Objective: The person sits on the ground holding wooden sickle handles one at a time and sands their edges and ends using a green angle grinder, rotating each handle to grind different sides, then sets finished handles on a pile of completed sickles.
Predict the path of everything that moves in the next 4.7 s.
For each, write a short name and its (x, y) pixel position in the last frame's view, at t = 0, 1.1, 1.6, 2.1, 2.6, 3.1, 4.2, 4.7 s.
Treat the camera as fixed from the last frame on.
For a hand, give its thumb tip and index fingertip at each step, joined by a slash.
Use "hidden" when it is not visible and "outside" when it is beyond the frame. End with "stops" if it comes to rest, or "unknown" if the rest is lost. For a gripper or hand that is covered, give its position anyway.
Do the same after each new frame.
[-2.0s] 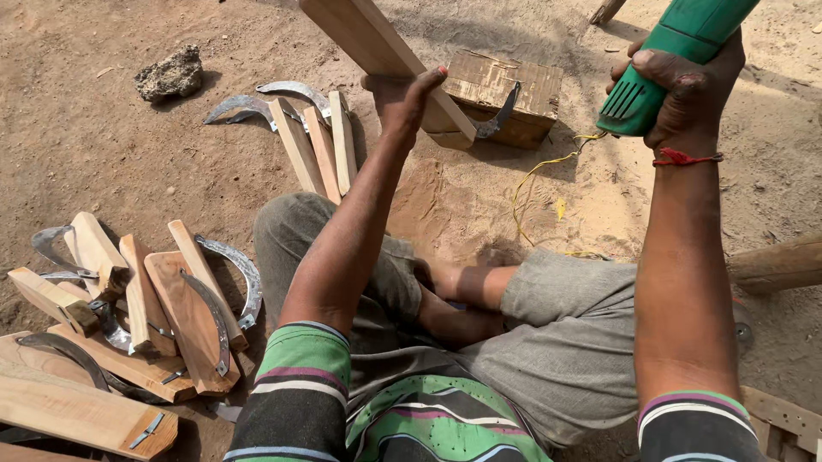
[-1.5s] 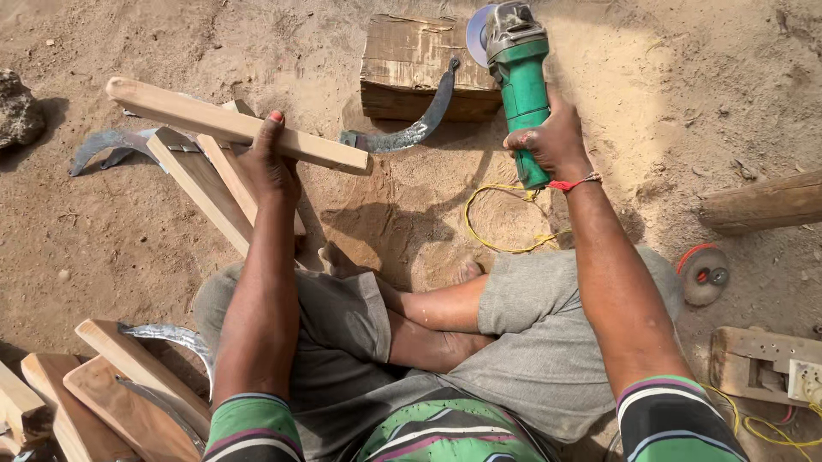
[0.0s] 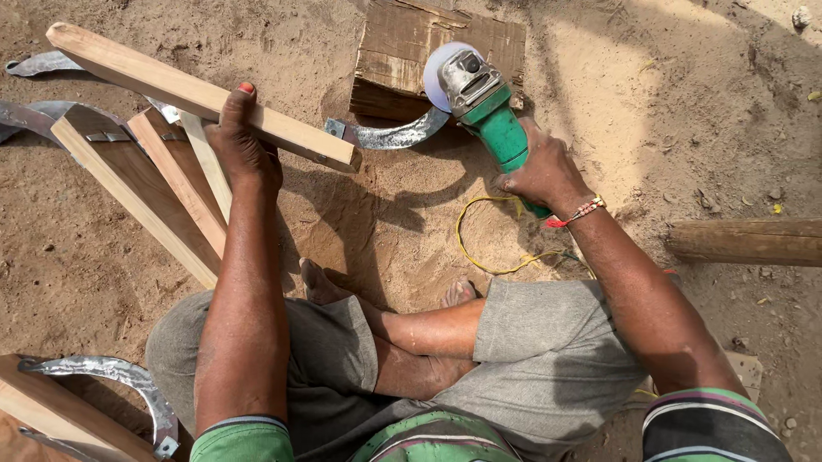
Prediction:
green angle grinder: (491, 118) (505, 136) (511, 137) (509, 126) (495, 144) (490, 99) (468, 103) (469, 103)
sickle with wooden handle: (218, 103) (279, 123) (293, 130) (280, 129) (265, 127) (191, 98) (199, 126) (220, 128)
left hand: (243, 81)/(236, 85) (229, 92)/(229, 92) (233, 100)/(232, 96) unknown
right hand: (504, 173)/(520, 122) (513, 192)/(532, 141) (511, 184)/(532, 136) (500, 184)/(521, 139) (493, 199)/(510, 159) (483, 164)/(504, 127) (469, 167)/(488, 128) (475, 171)/(495, 131)

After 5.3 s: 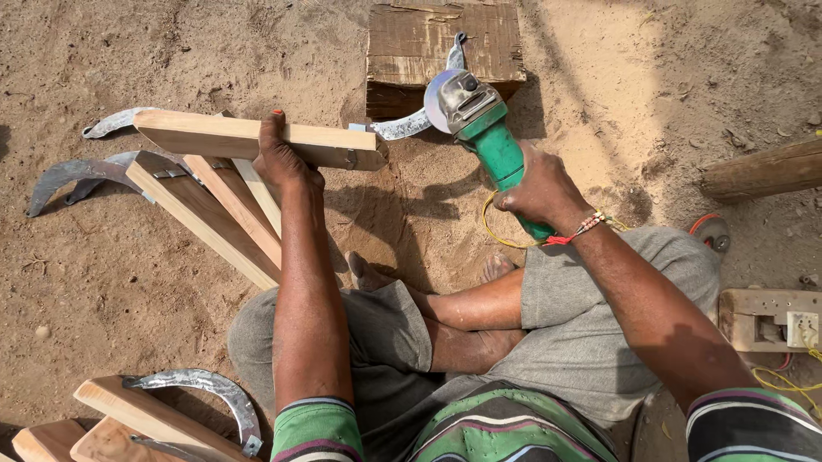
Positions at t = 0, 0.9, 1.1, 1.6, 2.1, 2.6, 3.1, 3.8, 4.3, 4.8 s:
green angle grinder: (488, 139) (453, 152) (473, 95) (469, 105) (462, 151) (567, 58) (485, 132) (486, 108) (502, 85) (447, 164)
sickle with wooden handle: (267, 141) (206, 141) (198, 142) (202, 141) (228, 137) (320, 143) (427, 243) (428, 260) (227, 139) (226, 142)
left hand: (270, 108)/(279, 114) (244, 128)/(232, 124) (244, 138)/(198, 132) (266, 136)/(214, 122) (295, 125)/(236, 114) (405, 133)/(344, 99) (449, 270)/(454, 262) (451, 279)/(454, 271) (277, 135)/(209, 114) (231, 129)/(227, 121)
right hand: (495, 197)/(510, 154) (466, 207)/(481, 174) (473, 157)/(489, 123) (471, 168)/(486, 134) (477, 198)/(489, 166) (555, 112)/(555, 94) (511, 185)/(505, 155) (496, 164)/(512, 133) (504, 140)/(511, 115) (465, 210)/(469, 181)

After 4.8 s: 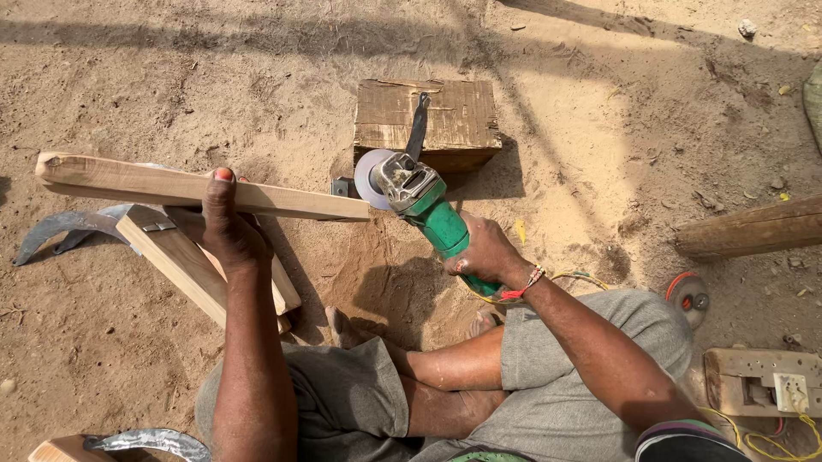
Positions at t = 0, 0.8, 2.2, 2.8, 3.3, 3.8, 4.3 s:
green angle grinder: (434, 216) (444, 198) (520, 145) (608, 114) (628, 118) (640, 128) (629, 156)
sickle with wooden handle: (218, 193) (213, 186) (441, 305) (538, 121) (502, 141) (465, 131) (432, 116)
left hand: (224, 181)/(222, 173) (203, 184)/(184, 172) (448, 285)/(431, 255) (410, 92)/(317, 62) (435, 30)/outside outside (444, 81)/(376, 8)
right hand: (452, 261)/(456, 232) (458, 247)/(469, 215) (513, 184)/(518, 168) (580, 158)/(580, 141) (601, 161)/(595, 145) (613, 163)/(606, 148) (621, 171)/(611, 164)

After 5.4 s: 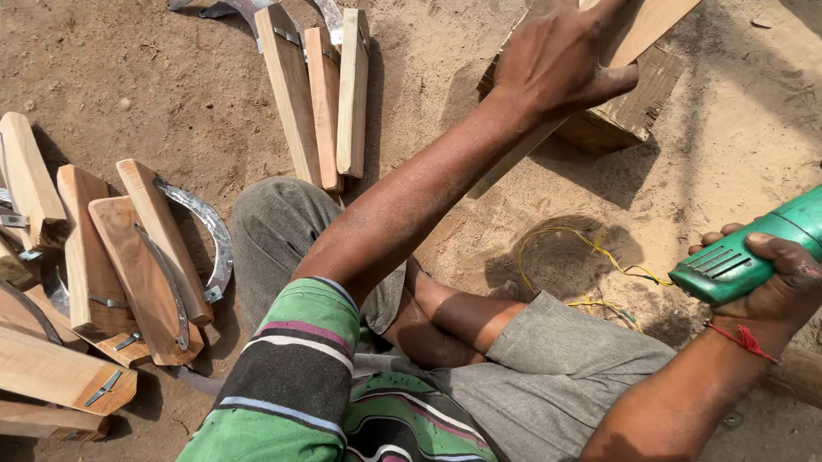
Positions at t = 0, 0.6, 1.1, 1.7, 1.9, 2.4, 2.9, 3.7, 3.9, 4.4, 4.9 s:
green angle grinder: (764, 246) (727, 251) (733, 249) (741, 247) (730, 237) (790, 211) (652, 180) (630, 183) (629, 176) (630, 171) (604, 179)
sickle with wooden handle: (578, 77) (257, 169) (8, 240) (45, 307) (45, 307) (45, 307) hidden hidden hidden hidden hidden
sickle with wooden handle: (289, 92) (289, 92) (289, 92) (280, 35) (300, 15) (565, 178) (497, 180) (505, 194) (500, 191) (499, 187) (495, 183)
right hand: (762, 244)/(747, 234) (716, 219)/(710, 209) (688, 197)/(687, 188) (722, 232)/(725, 222) (730, 228)/(735, 218) (729, 229)/(736, 215) (610, 224)/(628, 210) (609, 234)/(648, 192) (602, 230)/(644, 187) (597, 223)/(638, 191) (586, 225)/(629, 187)

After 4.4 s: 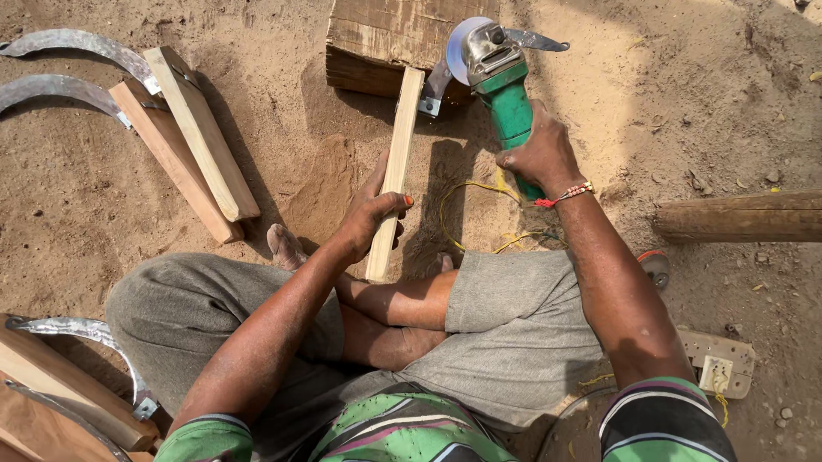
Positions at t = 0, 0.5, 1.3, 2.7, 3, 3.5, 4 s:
green angle grinder: (507, 103) (490, 118) (508, 84) (463, 98) (426, 103) (381, 63) (390, 22)
sickle with wooden handle: (397, 167) (391, 164) (397, 205) (381, 239) (379, 238) (380, 240) (370, 201)
left hand: (403, 203)/(384, 150) (399, 200)/(379, 143) (413, 237)/(375, 183) (380, 269)/(344, 229) (370, 260)/(348, 237) (325, 196)/(333, 213) (316, 154)/(325, 174)
right hand: (501, 159)/(521, 118) (492, 165)/(512, 117) (492, 149)/(519, 112) (452, 163)/(487, 110) (436, 165)/(458, 117) (387, 125)/(404, 83) (373, 85)/(408, 43)

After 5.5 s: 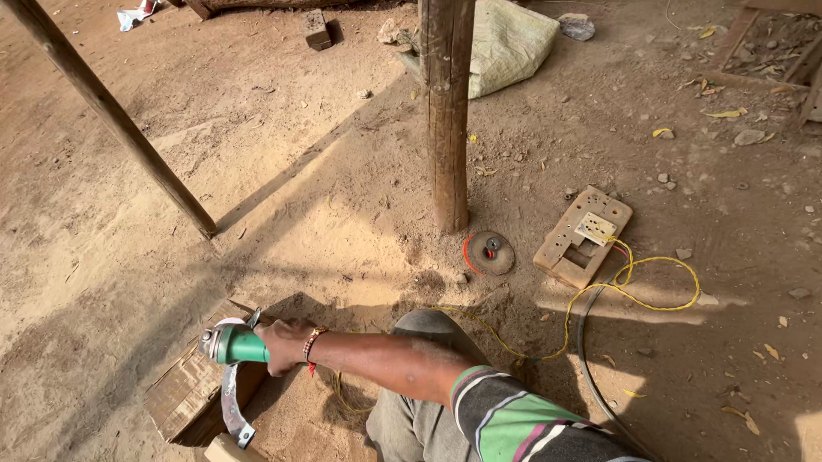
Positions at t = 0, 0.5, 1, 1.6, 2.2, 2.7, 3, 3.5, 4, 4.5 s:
green angle grinder: (242, 344) (277, 336) (292, 344) (299, 318) (317, 327) (318, 336) (318, 329) (322, 335) (311, 283) (305, 266)
sickle with wooden handle: hidden hidden (277, 432) (336, 451) (336, 443) (331, 447) (325, 447) (330, 442) (336, 386) (331, 373)
right hand: (282, 374)/(264, 340) (316, 362)/(299, 333) (337, 361)/(315, 332) (347, 333)/(321, 305) (364, 342)/(336, 313) (363, 343)/(332, 315) (363, 339)/(333, 311) (364, 339)/(332, 312) (358, 297)/(332, 268) (347, 287)/(325, 256)

